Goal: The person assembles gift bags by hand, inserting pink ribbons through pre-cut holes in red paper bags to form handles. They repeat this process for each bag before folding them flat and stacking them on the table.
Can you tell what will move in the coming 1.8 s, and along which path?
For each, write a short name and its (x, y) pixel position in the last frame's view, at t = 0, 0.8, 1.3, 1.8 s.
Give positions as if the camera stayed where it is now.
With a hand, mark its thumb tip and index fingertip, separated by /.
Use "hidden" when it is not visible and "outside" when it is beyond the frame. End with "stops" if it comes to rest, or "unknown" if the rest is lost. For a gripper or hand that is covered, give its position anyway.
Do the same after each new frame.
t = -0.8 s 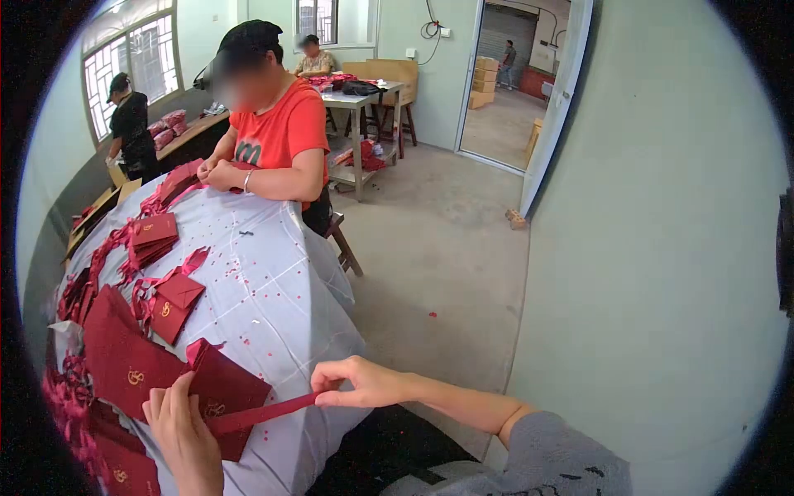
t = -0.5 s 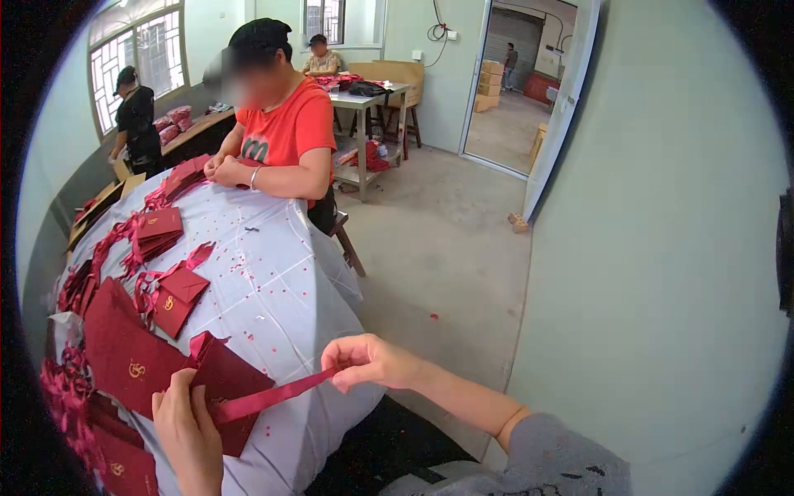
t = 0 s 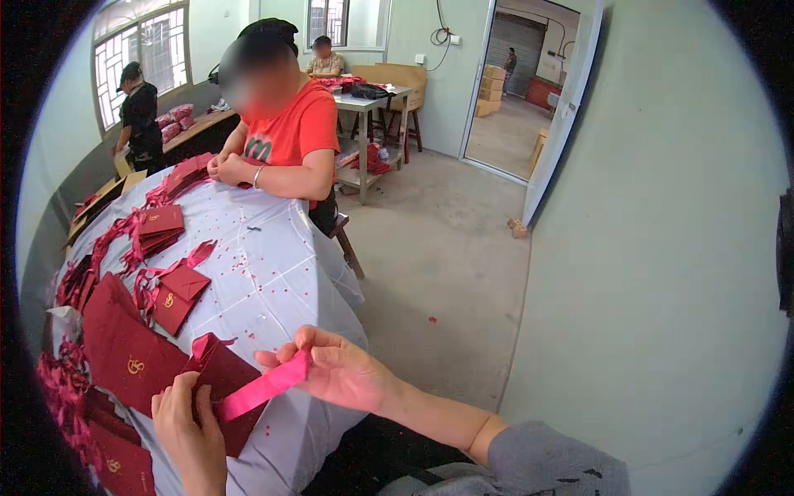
red paper gift bag with gold logo: (227, 396) (196, 403) (198, 419) (204, 417)
pink satin ribbon: (263, 389) (220, 419) (211, 428) (218, 432)
left hand: (198, 392)/(193, 382) (171, 388)/(166, 376) (168, 392)/(168, 376) (176, 391)/(176, 376)
right hand: (321, 350)/(302, 345) (221, 392)/(209, 382) (190, 384)/(189, 377) (196, 385)/(199, 380)

